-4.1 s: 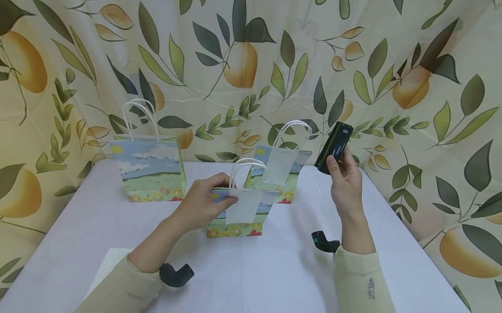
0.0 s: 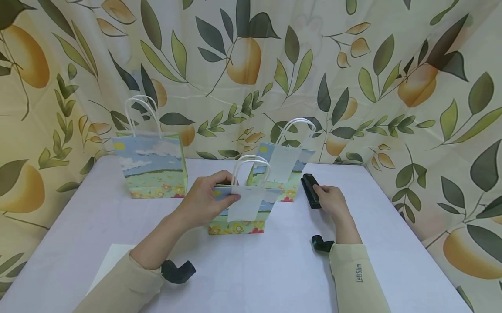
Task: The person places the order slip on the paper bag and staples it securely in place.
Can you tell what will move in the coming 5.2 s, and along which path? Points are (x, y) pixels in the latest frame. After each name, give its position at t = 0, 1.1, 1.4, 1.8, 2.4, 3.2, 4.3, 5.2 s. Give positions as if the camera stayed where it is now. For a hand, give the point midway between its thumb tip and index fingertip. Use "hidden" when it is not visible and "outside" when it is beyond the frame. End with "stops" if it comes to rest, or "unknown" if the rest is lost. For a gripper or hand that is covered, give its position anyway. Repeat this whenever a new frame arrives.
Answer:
landscape-print paper bag with stapled slip: (240, 210) (253, 207) (256, 209) (251, 206) (235, 195) (233, 180) (230, 175) (229, 170)
left hand: (249, 192) (243, 187) (241, 190) (231, 199) (209, 196) (208, 181) (212, 189) (154, 197)
right hand: (326, 187) (308, 185) (284, 206) (271, 209) (259, 202) (250, 200) (248, 202) (213, 206)

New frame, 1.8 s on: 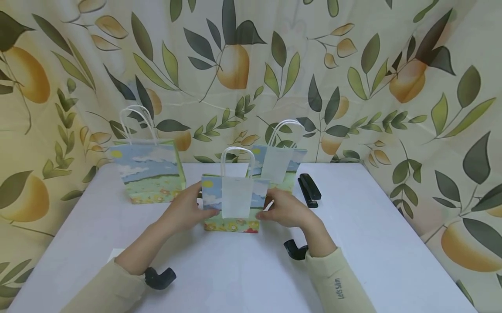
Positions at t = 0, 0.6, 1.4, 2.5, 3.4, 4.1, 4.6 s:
landscape-print paper bag with stapled slip: (233, 204) (219, 195) (218, 181) (215, 176) (212, 169) stops
left hand: (226, 201) (204, 199) (204, 184) (208, 191) (152, 201) (135, 182) (131, 187)
right hand: (265, 209) (254, 203) (245, 201) (243, 203) (209, 208) (184, 194) (182, 196)

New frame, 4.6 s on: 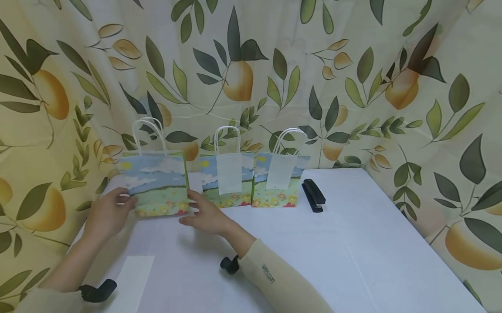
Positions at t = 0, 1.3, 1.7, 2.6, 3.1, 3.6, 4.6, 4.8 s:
landscape-print paper bag: (156, 185) (206, 210) (229, 216) (237, 222) stops
left hand: (144, 195) (189, 224) (211, 229) (216, 218) (227, 198) (227, 200) (222, 205) (219, 206)
right hand: (191, 203) (241, 221) (263, 224) (279, 216) (270, 195) stops

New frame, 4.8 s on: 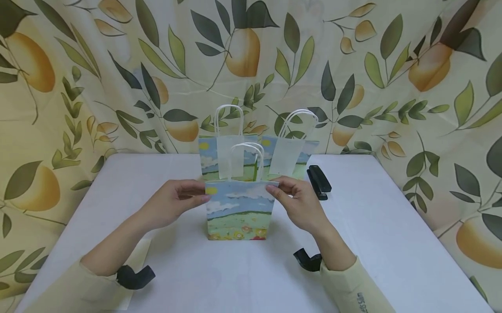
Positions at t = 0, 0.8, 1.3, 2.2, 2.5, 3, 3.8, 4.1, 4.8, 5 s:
white order slip: (136, 264) (136, 264) (136, 264) (128, 273) (130, 274) (149, 263) (196, 229) (207, 220) (225, 212) (230, 211)
left hand: (219, 196) (181, 216) (152, 240) (144, 247) (147, 246) (159, 232) (201, 206) (210, 200) (232, 188) (240, 187)

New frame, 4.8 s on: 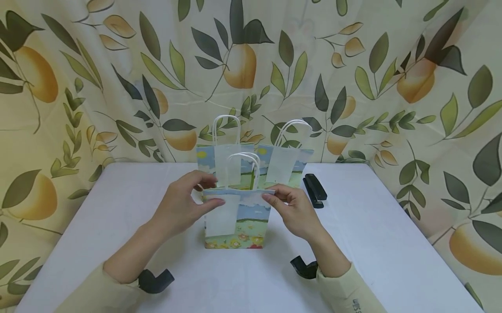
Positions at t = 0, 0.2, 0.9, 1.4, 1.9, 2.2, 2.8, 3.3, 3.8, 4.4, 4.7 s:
white order slip: (222, 215) (227, 215) (236, 212) stops
left hand: (229, 194) (237, 193) (245, 196) stops
right hand: (270, 196) (270, 196) (270, 196) (263, 199) (264, 199) (263, 199) (264, 198) (264, 197) (265, 197) (299, 176) (312, 173)

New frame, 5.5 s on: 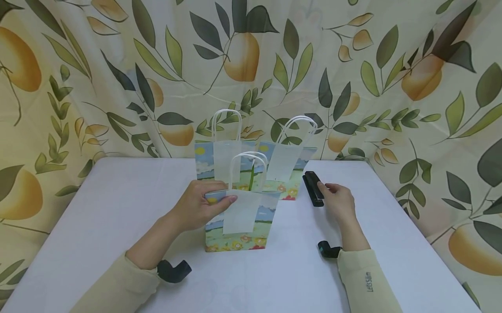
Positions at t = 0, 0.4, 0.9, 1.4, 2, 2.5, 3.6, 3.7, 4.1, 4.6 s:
black stapler: (314, 188) (314, 188) (311, 189) (318, 182) (325, 165) (323, 162) (290, 199) (286, 200) (272, 194) (256, 186)
right hand: (332, 183) (329, 187) (323, 188) (330, 179) (334, 162) (330, 162) (285, 199) (282, 198) (271, 195) (266, 183)

